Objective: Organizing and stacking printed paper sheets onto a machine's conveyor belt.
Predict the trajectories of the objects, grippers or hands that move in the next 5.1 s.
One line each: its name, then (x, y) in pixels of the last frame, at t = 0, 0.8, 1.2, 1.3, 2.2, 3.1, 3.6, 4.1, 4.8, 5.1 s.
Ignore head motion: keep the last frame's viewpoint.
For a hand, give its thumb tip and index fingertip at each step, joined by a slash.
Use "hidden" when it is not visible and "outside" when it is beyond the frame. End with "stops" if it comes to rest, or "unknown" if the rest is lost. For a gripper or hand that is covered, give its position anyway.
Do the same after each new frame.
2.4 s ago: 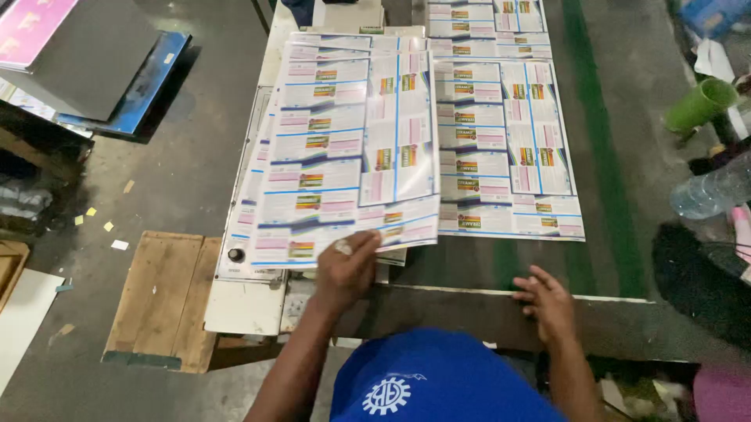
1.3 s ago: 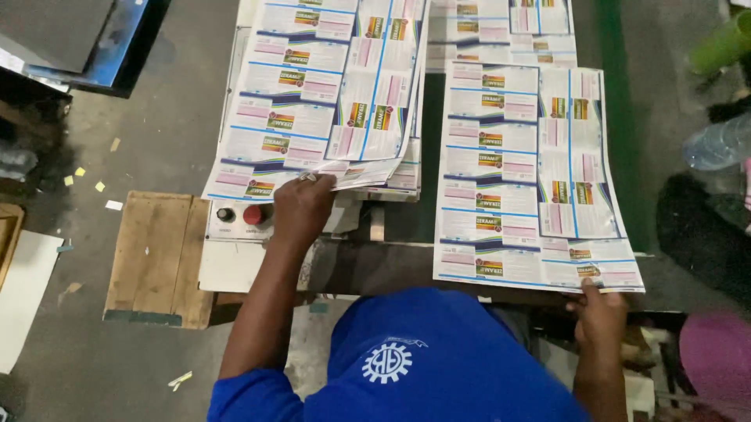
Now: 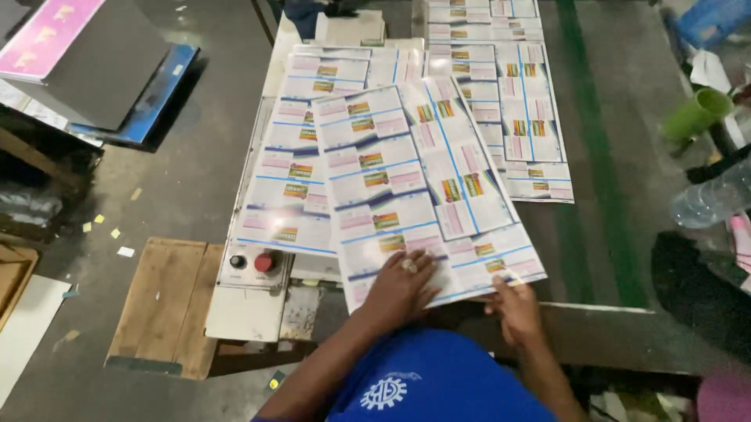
printed paper sheet: (422, 193) (519, 220) (510, 178) (507, 168) (502, 108) hidden hidden hidden hidden hidden
printed paper sheet: (293, 158) (343, 145) (354, 139) (353, 135) (404, 185) (509, 206) (499, 137) (501, 100) (501, 100) hidden
printed paper sheet: hidden hidden hidden hidden (280, 171) (344, 155) (340, 140) (385, 170) (522, 192) (515, 188)
printed paper sheet: hidden hidden hidden hidden hidden hidden hidden (265, 177) (330, 155) (339, 152)
left hand: (436, 292)/(437, 267) (346, 239)/(340, 239) (336, 228)/(337, 220) (329, 223)/(331, 215) (414, 276)/(410, 255) (351, 250)/(347, 246) (323, 242)/(327, 234) (445, 284)/(448, 257) (342, 248)/(346, 227) (345, 242)/(349, 234)
right hand: (496, 280)/(488, 275) (576, 325)/(574, 319) (561, 262)/(559, 257) (561, 256)/(559, 253) (488, 263)/(484, 251) (572, 311)/(574, 301) (550, 243)/(556, 233) (458, 264)/(448, 260) (595, 303)/(595, 295) (573, 287)/(573, 278)

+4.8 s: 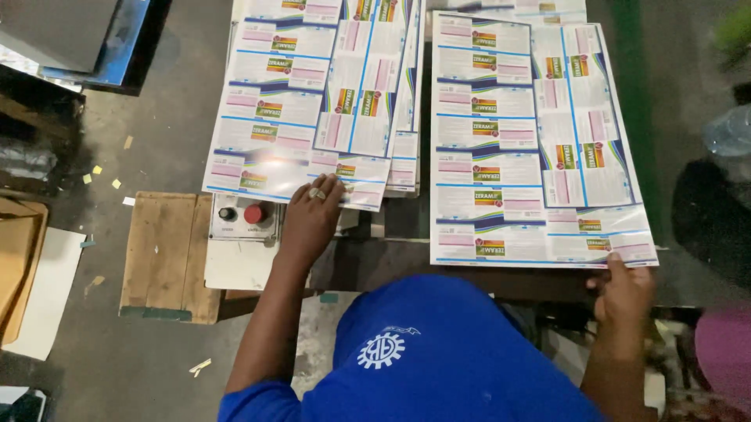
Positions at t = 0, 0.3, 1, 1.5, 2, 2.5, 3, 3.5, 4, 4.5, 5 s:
printed paper sheet: (534, 141) (526, 137) (555, 35) (555, 35) (555, 35) hidden hidden hidden hidden hidden hidden
printed paper sheet: (312, 103) (320, 100) (344, 96) (375, 96) (407, 102) (540, 132) (518, 55) (528, 6) hidden hidden hidden
printed paper sheet: hidden hidden (269, 124) (269, 124) (269, 124) (338, 92) (331, 90) (377, 75) (502, 93) (525, 102) (541, 37)
printed paper sheet: hidden hidden hidden hidden hidden hidden hidden (241, 121) (241, 121) (324, 88) (335, 98)
left hand: (337, 206)/(339, 183) (338, 200)/(341, 191) (370, 203)/(378, 185) (408, 231)/(402, 197) (387, 242)/(374, 194) (329, 198)/(330, 186) (333, 215)/(336, 203) (388, 202)/(398, 181) (385, 224)/(374, 186) (333, 195)/(336, 182) (353, 204)/(358, 189)
right hand: (612, 254)/(613, 246) (589, 237)/(590, 227) (496, 215)/(493, 201) (515, 215)/(502, 205) (496, 183)/(488, 180) (595, 240)/(592, 235) (568, 135)/(561, 130) (463, 199)/(459, 181) (560, 209)/(562, 200) (579, 201)/(580, 191) (532, 182)/(532, 173)

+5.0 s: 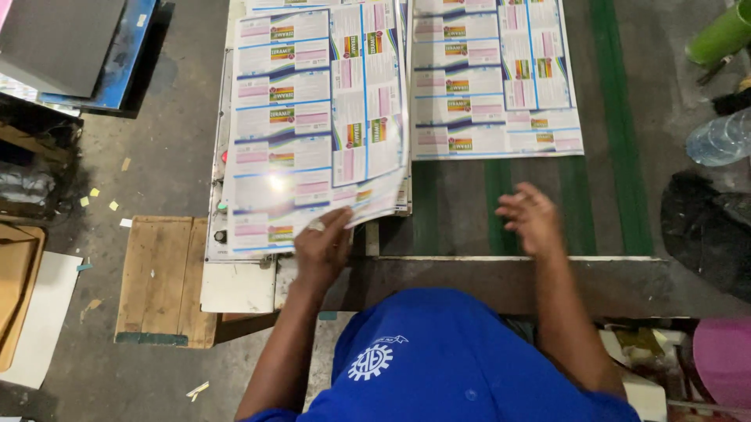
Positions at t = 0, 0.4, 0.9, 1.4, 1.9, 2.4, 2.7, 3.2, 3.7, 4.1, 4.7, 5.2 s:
printed paper sheet: (317, 129) (385, 139) (512, 151) (501, 137) (487, 62) (487, 62) (487, 62) hidden hidden hidden hidden hidden
printed paper sheet: hidden (263, 121) (263, 121) (322, 109) (316, 101) (324, 118) (339, 123) (493, 115) (495, 99) (497, 15) stops
printed paper sheet: hidden hidden hidden hidden hidden hidden (244, 120) (244, 120) (315, 99) (313, 94) (425, 121) (518, 139)
left hand: (343, 225)/(347, 210) (445, 254)/(442, 224) (348, 212)/(343, 179) (340, 208)/(338, 191) (327, 192)/(327, 188) (355, 212)/(355, 204) (409, 221)/(411, 211) (372, 217)/(357, 184) (334, 199)/(336, 192) (336, 199)/(339, 188) (425, 231)/(424, 210) (354, 207)/(346, 179)
right hand: (519, 195)/(520, 186) (472, 225)/(467, 216) (593, 249)/(593, 242) (565, 217)/(562, 210) (518, 206)/(533, 186) (478, 145)/(499, 121) (437, 237)/(430, 212) (555, 222)/(554, 215) (541, 180)/(539, 175) (518, 167)/(516, 169) (520, 209)/(517, 203) (586, 229)/(585, 222)

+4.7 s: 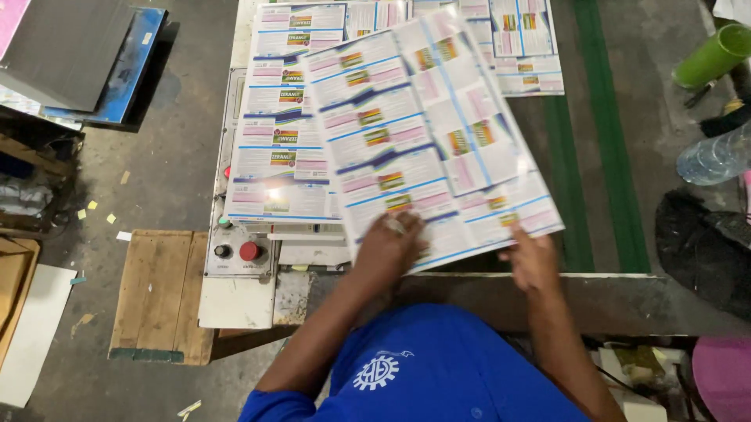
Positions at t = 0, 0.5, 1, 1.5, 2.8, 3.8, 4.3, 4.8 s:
printed paper sheet: (422, 138) (511, 156) (494, 106) (507, 74) hidden hidden hidden hidden
printed paper sheet: (279, 117) (279, 117) (322, 112) (383, 151) (498, 122) (492, 38) (492, 38) hidden
printed paper sheet: hidden hidden hidden (260, 137) (320, 116) (444, 157) (518, 175) (501, 102)
printed paper sheet: hidden hidden hidden hidden hidden (288, 115) (326, 110) (317, 95)
left hand: (422, 245)/(420, 224) (351, 220)/(344, 192) (330, 207)/(330, 198) (446, 261)/(444, 242) (335, 199)/(324, 205) (382, 225)/(381, 202) (328, 196)/(330, 191) (303, 197)/(304, 189)
right hand: (514, 224)/(511, 217) (578, 243)/(577, 236) (545, 189)/(542, 187) (455, 244)/(446, 234) (551, 209)/(549, 203) (545, 238)/(543, 233) (585, 268)/(584, 260) (549, 199)/(547, 191)

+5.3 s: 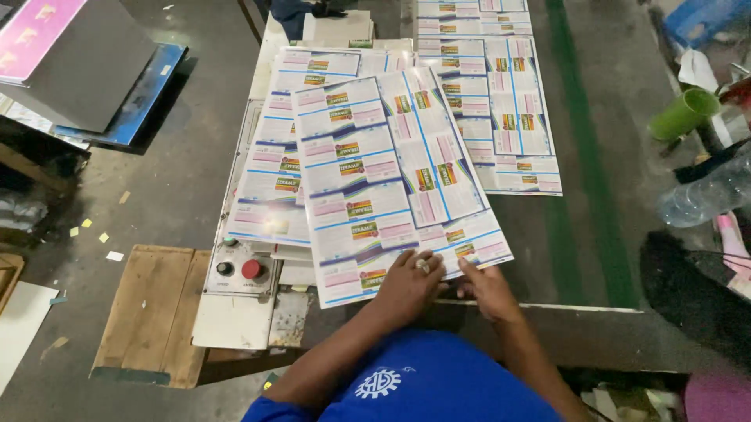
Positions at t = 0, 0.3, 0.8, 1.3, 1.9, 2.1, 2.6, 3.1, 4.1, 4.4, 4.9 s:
printed paper sheet: (393, 182) (452, 186) (510, 227) (512, 164) (492, 113) (492, 113) (492, 113) (492, 113) hidden hidden hidden
printed paper sheet: (272, 158) (272, 158) (338, 143) (369, 139) (364, 156) (375, 177) (497, 196) (508, 188) (557, 126) (557, 126) hidden
printed paper sheet: hidden hidden hidden hidden (258, 160) (258, 160) (315, 133) (347, 146) (423, 184) (485, 198) (512, 208)
printed paper sheet: hidden hidden hidden hidden hidden hidden hidden hidden (300, 162) (300, 162) (347, 150)
left hand: (438, 285)/(440, 267) (379, 251)/(375, 231) (343, 238)/(342, 235) (343, 232)/(345, 226) (412, 268)/(420, 252) (433, 286)/(434, 264) (335, 238)/(333, 217) (344, 248)/(345, 238) (423, 276)/(423, 254) (373, 273)/(366, 229) (339, 228)/(340, 221)
right hand: (462, 265)/(456, 259) (531, 267)/(528, 263) (570, 318)/(571, 312) (550, 243)/(548, 239) (446, 278)/(442, 258) (456, 264)/(449, 256) (567, 297)/(565, 291) (551, 279)/(549, 274) (498, 268)/(497, 261) (564, 287)/(564, 278) (575, 303)/(576, 294)

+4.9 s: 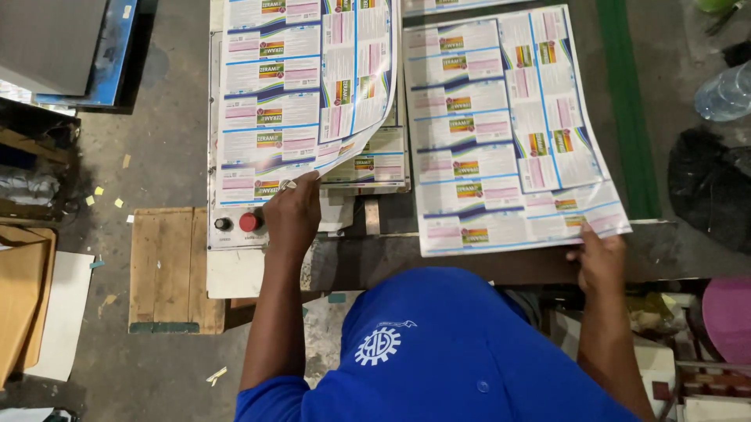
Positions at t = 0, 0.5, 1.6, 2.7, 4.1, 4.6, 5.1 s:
printed paper sheet: (507, 131) (496, 75) outside hidden hidden hidden hidden
printed paper sheet: (307, 94) (311, 90) (506, 134) (486, 53) hidden hidden hidden
printed paper sheet: hidden hidden (309, 85) (298, 87) (500, 115) (468, 14) (468, 14)
printed paper sheet: hidden hidden hidden hidden (309, 86) (316, 94) (409, 113)
left hand: (316, 183)/(316, 176) (326, 197)/(326, 187) (343, 192)/(335, 159) (324, 174)/(328, 169) (337, 176)/(338, 169) (374, 201)/(377, 187) (386, 198)/(388, 183)
right hand: (584, 224)/(585, 214) (566, 176)/(569, 167) (590, 222)/(588, 216) (524, 202)/(524, 189) (569, 198)/(565, 193) (518, 196)/(514, 184) (519, 201)/(512, 195)

